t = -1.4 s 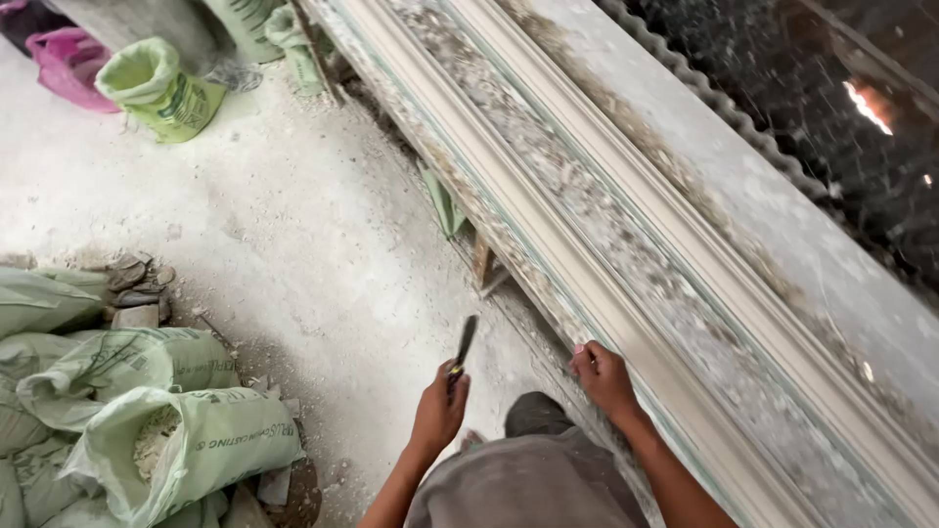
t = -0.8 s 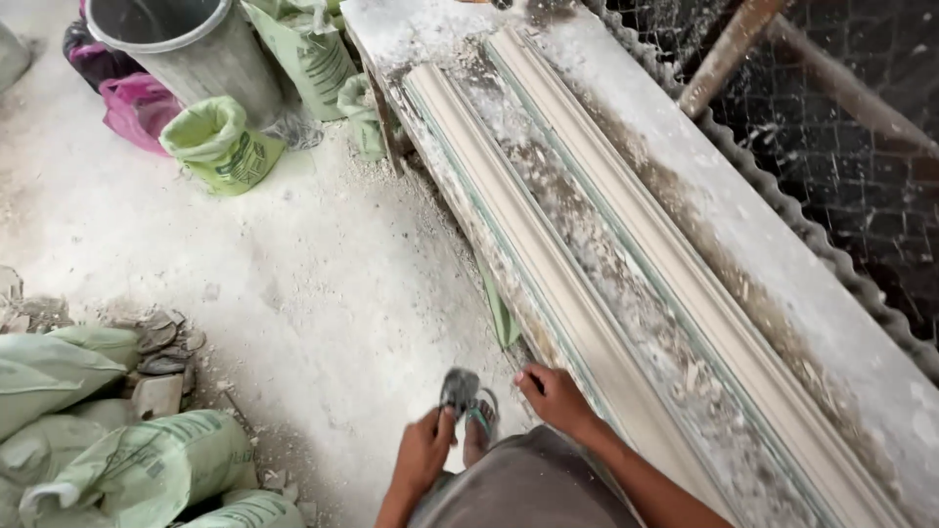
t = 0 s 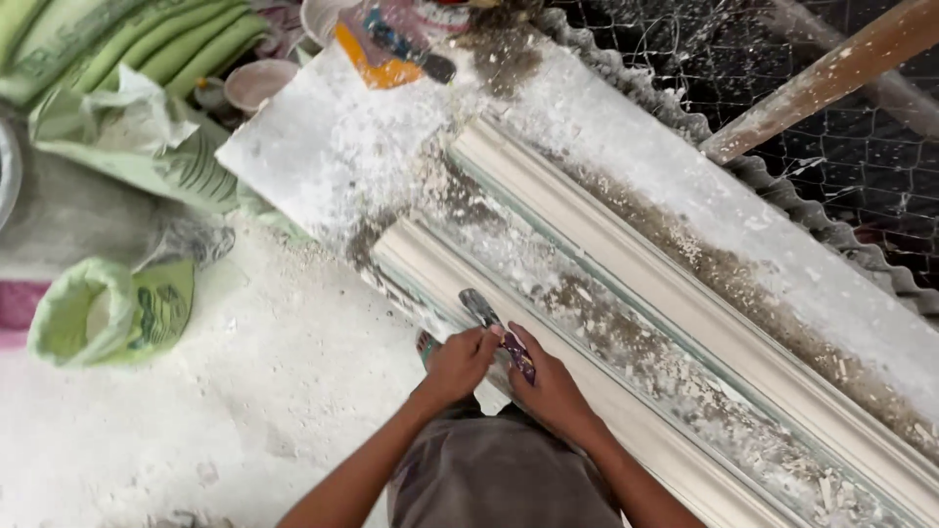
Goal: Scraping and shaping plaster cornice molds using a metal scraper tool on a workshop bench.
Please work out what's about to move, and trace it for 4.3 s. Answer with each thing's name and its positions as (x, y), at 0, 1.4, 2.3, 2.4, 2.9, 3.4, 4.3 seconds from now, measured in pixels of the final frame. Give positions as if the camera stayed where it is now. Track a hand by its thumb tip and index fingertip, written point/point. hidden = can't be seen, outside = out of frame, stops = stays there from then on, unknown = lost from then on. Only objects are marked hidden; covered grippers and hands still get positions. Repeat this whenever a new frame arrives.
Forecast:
metal scraper with purple handle: (499, 333) (579, 195) (470, 103) (471, 100) (490, 108) (520, 123) (486, 108)
left hand: (496, 327)/(494, 349) (552, 188)/(551, 186) (450, 106)/(448, 98) (441, 99)/(440, 87) (451, 98)/(447, 93) (478, 135)/(459, 103) (471, 110)/(474, 107)
right hand: (508, 368)/(513, 320) (585, 212)/(583, 198) (480, 120)/(477, 106) (477, 122)/(478, 105) (490, 122)/(488, 115) (524, 130)/(523, 134) (615, 292)/(635, 285)

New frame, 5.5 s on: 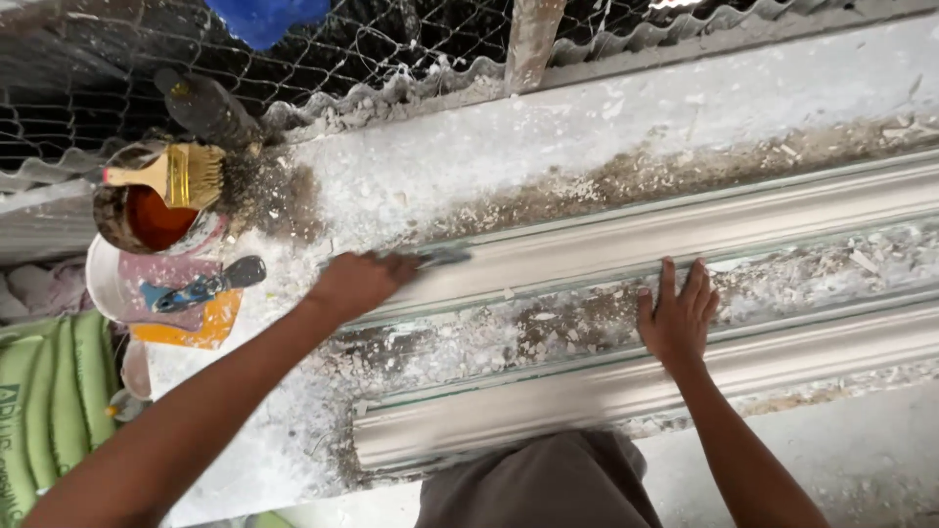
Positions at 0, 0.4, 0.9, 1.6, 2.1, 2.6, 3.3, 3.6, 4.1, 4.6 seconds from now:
metal scraper with purple handle: (421, 263) (500, 244) (511, 249) (540, 226) (438, 230) (525, 226) (524, 229) (579, 221) (730, 206) (598, 235)
left hand: (379, 278)/(413, 259) (471, 252)/(476, 240) (490, 264)/(487, 253) (535, 234)/(527, 235) (428, 246)/(420, 226) (530, 233)/(511, 231) (519, 234)/(502, 226) (573, 229)/(557, 228) (721, 212)/(709, 214) (581, 247)/(593, 227)
right hand: (644, 294)/(670, 261) (643, 291)/(671, 257) (640, 293)/(670, 261) (640, 296)/(670, 264) (640, 295)/(672, 265) (633, 297)/(664, 267) (631, 297)/(662, 266) (627, 301)/(657, 270) (623, 309)/(653, 277) (837, 281)/(862, 256)

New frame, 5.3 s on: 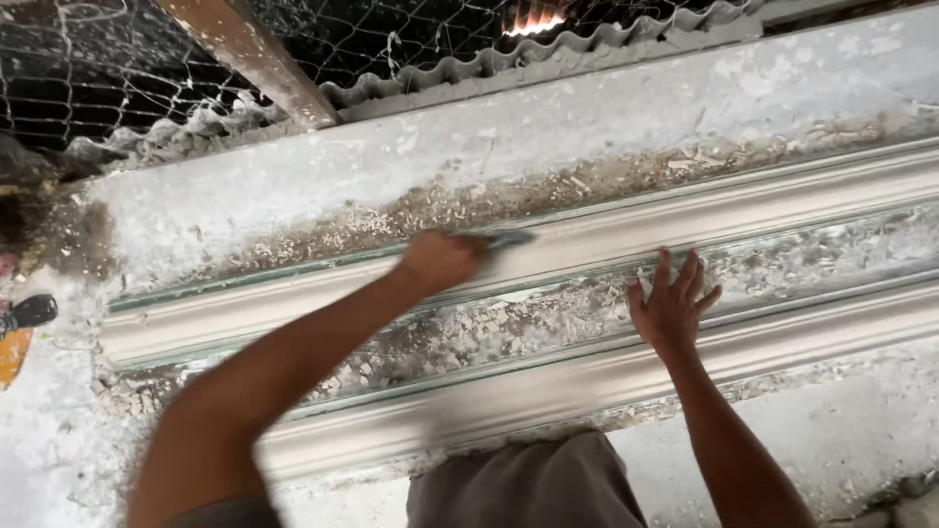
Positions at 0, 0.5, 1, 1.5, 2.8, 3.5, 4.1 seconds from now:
metal scraper with purple handle: (489, 243) (391, 239) (422, 238) (680, 202) (714, 202) (738, 178) (705, 179)
left hand: (469, 260)/(480, 245) (386, 251)/(382, 231) (411, 250)/(411, 239) (658, 215)/(654, 215) (692, 208)/(694, 198) (708, 193)/(718, 171) (706, 191)/(697, 166)
right hand: (635, 277)/(669, 245) (639, 278)/(672, 246) (640, 282)/(673, 248) (641, 289)/(675, 255) (629, 291)/(658, 258) (853, 240)/(874, 212) (853, 243)/(889, 212)

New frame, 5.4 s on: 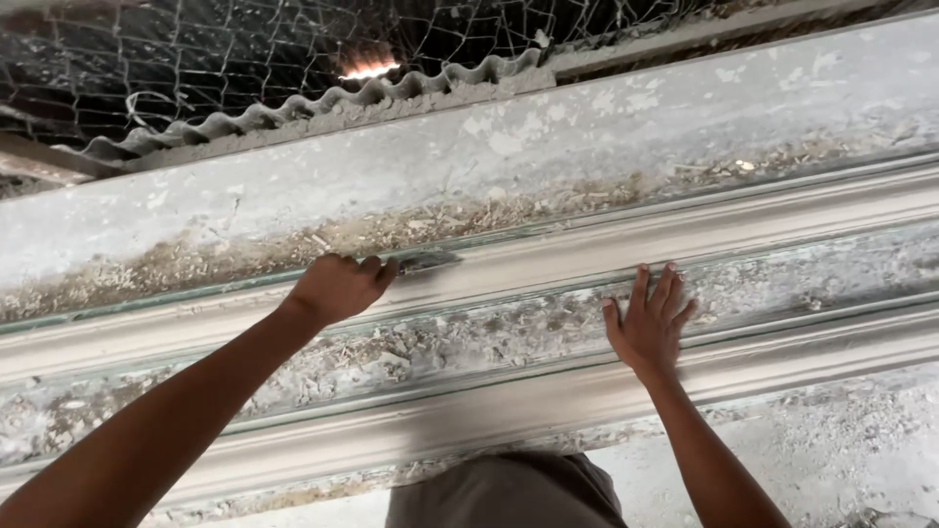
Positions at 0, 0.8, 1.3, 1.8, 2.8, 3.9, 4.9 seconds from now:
metal scraper with purple handle: (405, 265) (520, 245) (478, 241) (486, 234) (636, 247) (697, 226) (796, 229)
left hand: (379, 275)/(405, 251) (487, 256)/(506, 239) (469, 251)/(462, 232) (467, 249)/(480, 230) (605, 258)/(623, 239) (669, 236)/(657, 245) (776, 247)/(769, 234)
right hand: (607, 302)/(646, 267) (608, 305)/(648, 272) (608, 311)/(644, 277) (615, 300)/(647, 268) (846, 282)/(886, 251) (849, 294)/(885, 264) (849, 298)/(899, 269)

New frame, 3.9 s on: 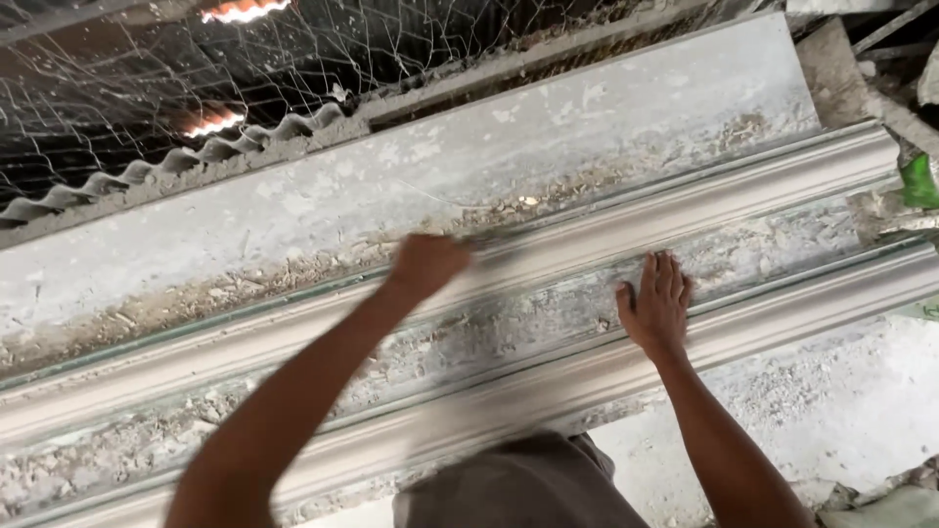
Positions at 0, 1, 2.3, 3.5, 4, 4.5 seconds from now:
metal scraper with purple handle: (477, 245) (557, 235) (589, 221) (643, 221) (688, 228) (698, 225)
left hand: (450, 260)/(443, 269) (539, 255)/(537, 243) (588, 236)/(575, 211) (624, 237)/(631, 216) (659, 245)/(677, 223) (665, 245)/(687, 223)
right hand: (624, 285)/(653, 251) (619, 290)/(656, 256) (817, 243)/(827, 217) (824, 241)/(843, 208) (827, 241)/(849, 208) (828, 247)/(852, 215)

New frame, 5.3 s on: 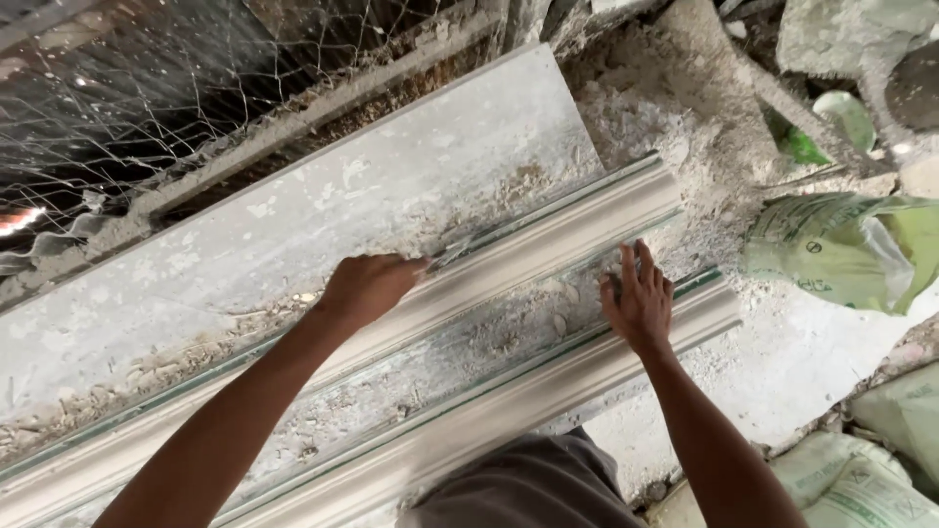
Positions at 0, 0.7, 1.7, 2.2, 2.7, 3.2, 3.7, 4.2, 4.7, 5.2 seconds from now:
metal scraper with purple handle: (437, 260) (445, 257) (480, 234) (464, 247) (488, 244) (606, 188) (574, 197) (457, 244) (585, 186) (417, 373)
left hand: (414, 279)/(429, 262) (425, 275)/(438, 258) (444, 252)/(438, 260) (441, 269)/(454, 250) (469, 263)/(480, 244) (581, 200)/(558, 230) (563, 206)/(579, 185) (453, 258)/(455, 242) (561, 204)/(573, 194) (438, 404)/(408, 388)
right hand: (609, 278)/(627, 241) (604, 281)/(624, 245) (600, 285)/(621, 250) (600, 281)/(620, 246) (605, 291)/(629, 253) (607, 282)/(628, 245) (605, 283)/(627, 246) (610, 283)/(630, 248) (605, 280)/(620, 246) (620, 243)/(626, 212)

